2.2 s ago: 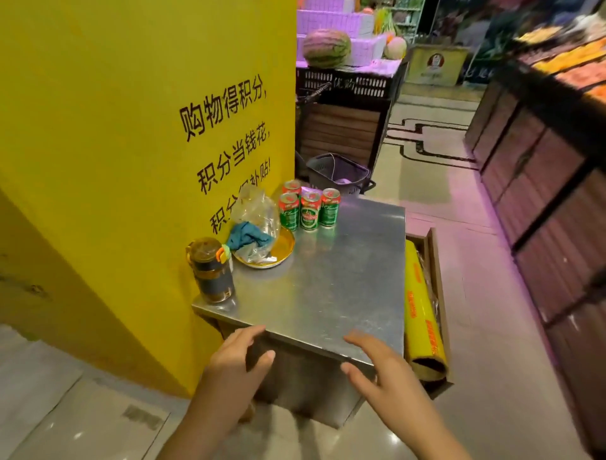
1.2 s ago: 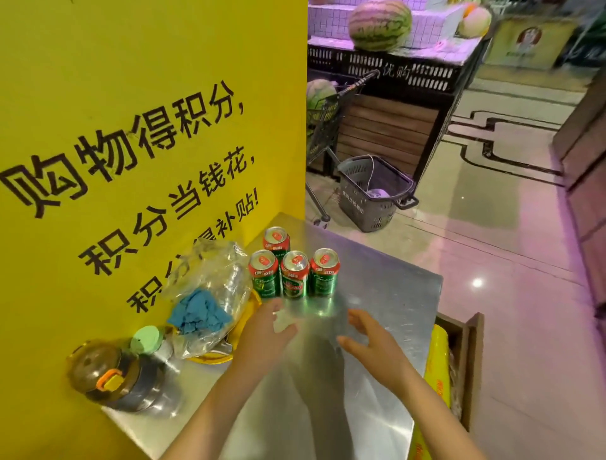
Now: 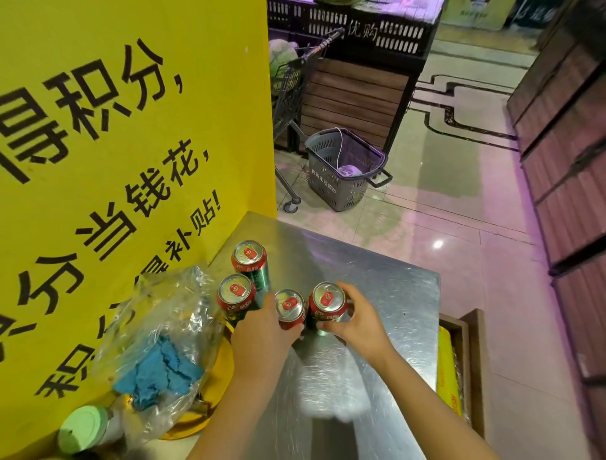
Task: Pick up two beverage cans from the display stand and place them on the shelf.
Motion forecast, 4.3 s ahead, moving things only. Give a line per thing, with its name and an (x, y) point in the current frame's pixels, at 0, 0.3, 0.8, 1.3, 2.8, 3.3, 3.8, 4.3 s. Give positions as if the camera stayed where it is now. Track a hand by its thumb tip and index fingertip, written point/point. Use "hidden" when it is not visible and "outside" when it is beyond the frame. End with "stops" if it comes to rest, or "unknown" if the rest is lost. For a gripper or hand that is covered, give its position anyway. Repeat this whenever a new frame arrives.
green and red Tsingtao beer can: (289, 311) (293, 351) (288, 407) outside hidden hidden hidden hidden
green and red Tsingtao beer can: (327, 306) (340, 350) (358, 412) outside hidden hidden hidden hidden
left hand: (302, 313)/(275, 287) (310, 361)/(291, 327) (292, 409)/(276, 359) outside unknown
right hand: (317, 328)/(328, 289) (331, 377)/(341, 329) (348, 443)/(359, 381) outside unknown

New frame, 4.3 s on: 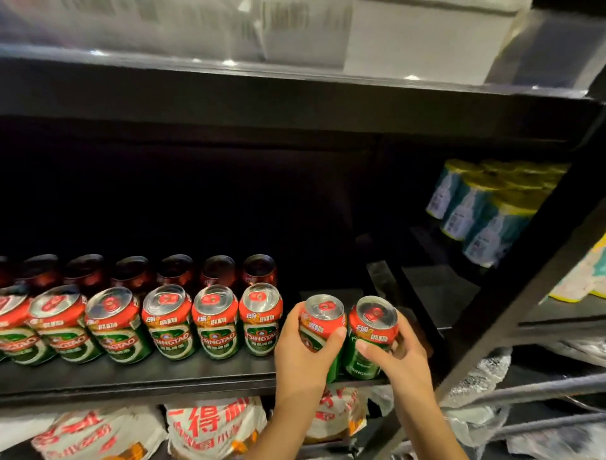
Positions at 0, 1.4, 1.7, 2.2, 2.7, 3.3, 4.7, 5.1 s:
green and red Tsingtao beer can: (321, 337) (313, 299) (312, 300) (313, 298) (313, 298) (312, 298) (309, 295) (306, 290)
green and red Tsingtao beer can: (369, 338) (352, 300) (351, 299) (352, 301) (352, 302) (351, 301) (346, 294) (342, 291)
left hand: (343, 329)/(312, 298) (331, 315)/(294, 291) (327, 320)/(293, 291) (328, 315)/(292, 292) (323, 318)/(294, 291) (324, 319)/(294, 293) (321, 314)/(286, 295) (320, 309)/(287, 295)
right hand: (350, 351)/(368, 309) (336, 320)/(356, 285) (338, 320)/(358, 284) (338, 324)/(357, 289) (333, 322)/(355, 288) (332, 324)/(354, 290) (335, 317)/(354, 287) (335, 313)/(352, 282)

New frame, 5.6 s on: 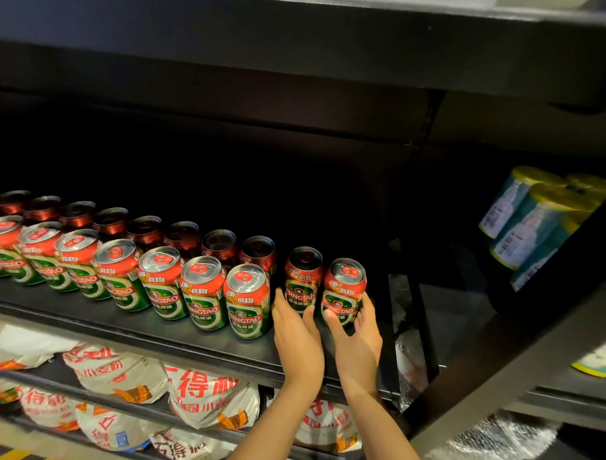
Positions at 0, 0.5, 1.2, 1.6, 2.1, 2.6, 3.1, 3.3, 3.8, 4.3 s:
left hand: (308, 304)/(278, 286) (305, 299)/(280, 287) (305, 328)/(285, 292) (294, 392)/(308, 360) unknown
right hand: (326, 313)/(353, 288) (324, 305)/(351, 282) (328, 314)/(365, 290) (322, 435)/(331, 405) unknown

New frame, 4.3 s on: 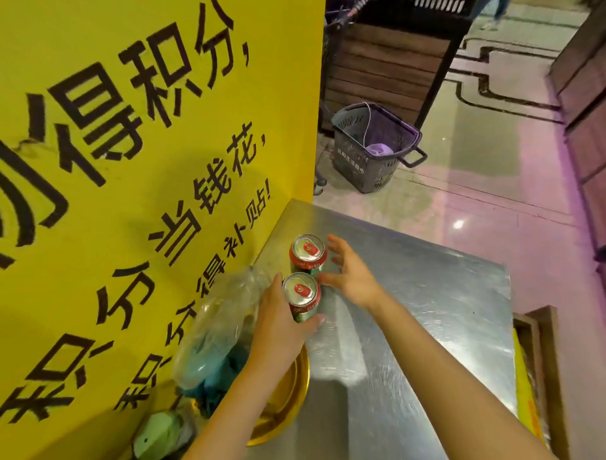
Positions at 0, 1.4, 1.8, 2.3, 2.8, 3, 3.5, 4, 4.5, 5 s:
green and red Tsingtao beer can: (301, 297) outside hidden hidden hidden hidden hidden hidden hidden hidden
green and red Tsingtao beer can: (309, 256) outside hidden hidden hidden hidden hidden hidden hidden hidden
left hand: (326, 316)/(280, 270) outside unknown
right hand: (314, 278)/(326, 239) outside unknown

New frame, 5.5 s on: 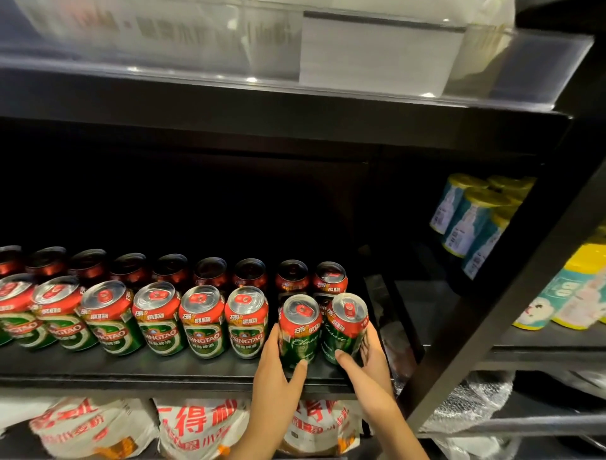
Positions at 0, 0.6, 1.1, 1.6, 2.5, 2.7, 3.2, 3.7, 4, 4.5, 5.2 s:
left hand: (308, 360)/(279, 318) (306, 361)/(277, 323) (311, 361)/(280, 325) (311, 362)/(280, 328) (309, 362)/(284, 331) (311, 363)/(280, 333) (310, 361)/(280, 332) (313, 358)/(280, 328) (310, 364)/(277, 327) (303, 361)/(271, 328) (300, 355)/(271, 330)
right hand: (332, 352)/(352, 312) (327, 358)/(344, 321) (329, 358)/(345, 322) (328, 357)/(339, 323) (326, 356)/(343, 317) (323, 356)/(341, 323) (326, 357)/(341, 326) (325, 359)/(343, 327) (327, 364)/(344, 325) (321, 359)/(339, 324) (322, 357)/(341, 323)

